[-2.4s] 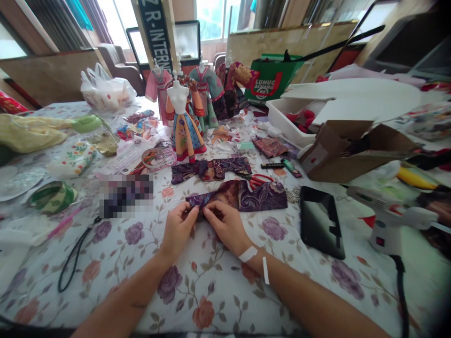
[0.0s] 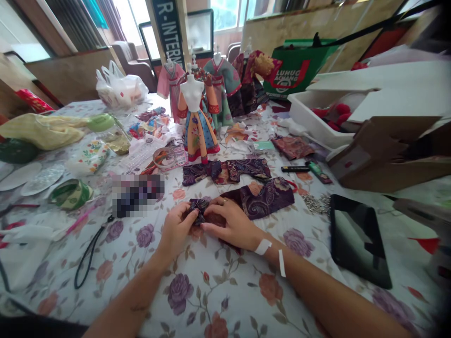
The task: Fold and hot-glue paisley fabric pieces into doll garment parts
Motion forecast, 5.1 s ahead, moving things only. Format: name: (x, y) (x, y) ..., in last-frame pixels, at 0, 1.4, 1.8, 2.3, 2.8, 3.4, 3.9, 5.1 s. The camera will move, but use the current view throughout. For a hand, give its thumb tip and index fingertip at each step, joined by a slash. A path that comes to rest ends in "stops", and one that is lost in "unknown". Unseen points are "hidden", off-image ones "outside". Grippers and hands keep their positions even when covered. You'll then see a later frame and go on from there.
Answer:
left hand: (198, 210)/(198, 215) (198, 214)/(201, 209) (197, 215)/(204, 214) (193, 216)/(202, 214) (194, 217)/(203, 215) (194, 218)/(203, 216) (198, 218)/(203, 217) (206, 216)/(201, 213)

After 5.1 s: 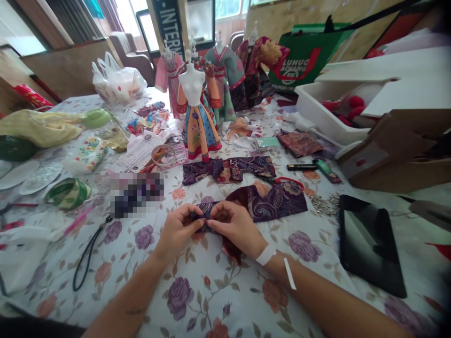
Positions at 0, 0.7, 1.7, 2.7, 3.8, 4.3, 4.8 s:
purple paisley fabric garment piece: (250, 202) (251, 203) (251, 202) (267, 204) (282, 207) stops
left hand: (207, 219)/(202, 215) (207, 221)/(203, 219) (202, 213)/(202, 210) (214, 208)/(212, 207) (217, 205)/(213, 200) (228, 217)/(216, 199) (222, 212)/(215, 203)
right hand: (208, 220)/(212, 218) (210, 221)/(218, 214) (210, 219)/(223, 211) (218, 211)/(228, 201) (238, 215)/(248, 208) (236, 220)/(245, 210) (236, 219)/(244, 210)

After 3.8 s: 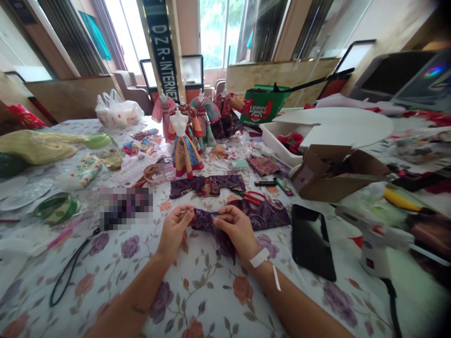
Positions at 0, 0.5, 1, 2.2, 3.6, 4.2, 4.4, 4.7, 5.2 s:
left hand: (196, 210)/(194, 208) (204, 220)/(196, 207) (200, 216)/(195, 210) (204, 223)/(196, 205) (201, 223)/(200, 224) (201, 224)/(202, 225) (200, 225)/(202, 225) (201, 223)/(202, 216) (203, 224)/(196, 214)

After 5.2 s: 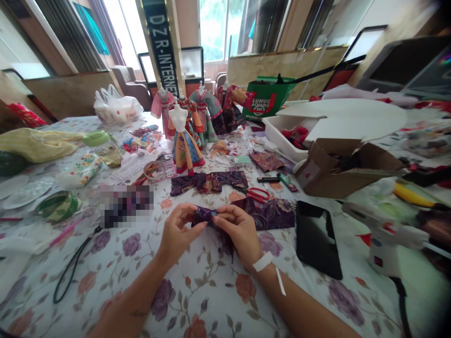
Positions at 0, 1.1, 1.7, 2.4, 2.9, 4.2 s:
purple paisley fabric garment piece: (247, 208) (246, 210) (238, 210) (228, 219) (229, 235) (240, 222)
left hand: (205, 222)/(197, 212) (198, 213)/(195, 205) (200, 220)/(194, 198) (196, 216)/(198, 214) (195, 217)/(196, 215) (202, 224)/(204, 219)
right hand: (213, 217)/(218, 211) (210, 218)/(213, 210) (211, 222)/(209, 206) (228, 210)/(222, 210) (229, 246)/(223, 240) (236, 237)/(231, 236)

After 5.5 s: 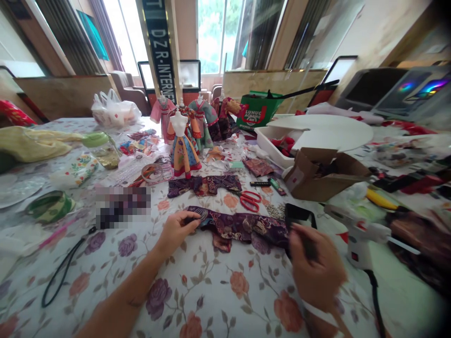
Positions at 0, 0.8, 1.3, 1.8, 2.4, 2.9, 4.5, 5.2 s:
white hot glue gun: (359, 228) (368, 233) (255, 261) (244, 256) (241, 256) (241, 256) (246, 257) (366, 235)
right hand: (294, 235)/(292, 226) (341, 234)/(361, 257) (238, 274)/(233, 273) (231, 273)/(234, 286) (230, 271)/(233, 286) (230, 271)/(237, 291) (236, 272)/(237, 284) (342, 242)/(357, 260)

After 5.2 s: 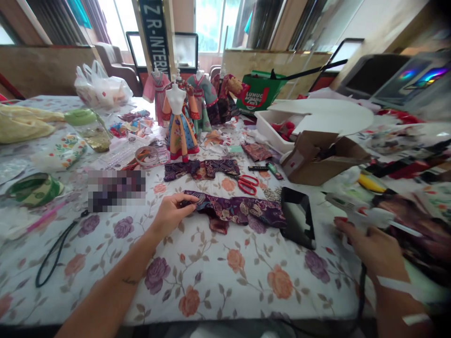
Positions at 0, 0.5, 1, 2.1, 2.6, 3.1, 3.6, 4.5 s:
white hot glue gun: (359, 214) (349, 209) stops
right hand: (335, 221)/(347, 237) (346, 231)/(356, 232) (205, 216)/(209, 219) (203, 210)/(202, 213) (203, 210)/(204, 214) (204, 212)/(205, 216) (203, 211)/(203, 215) (205, 209)/(205, 213)

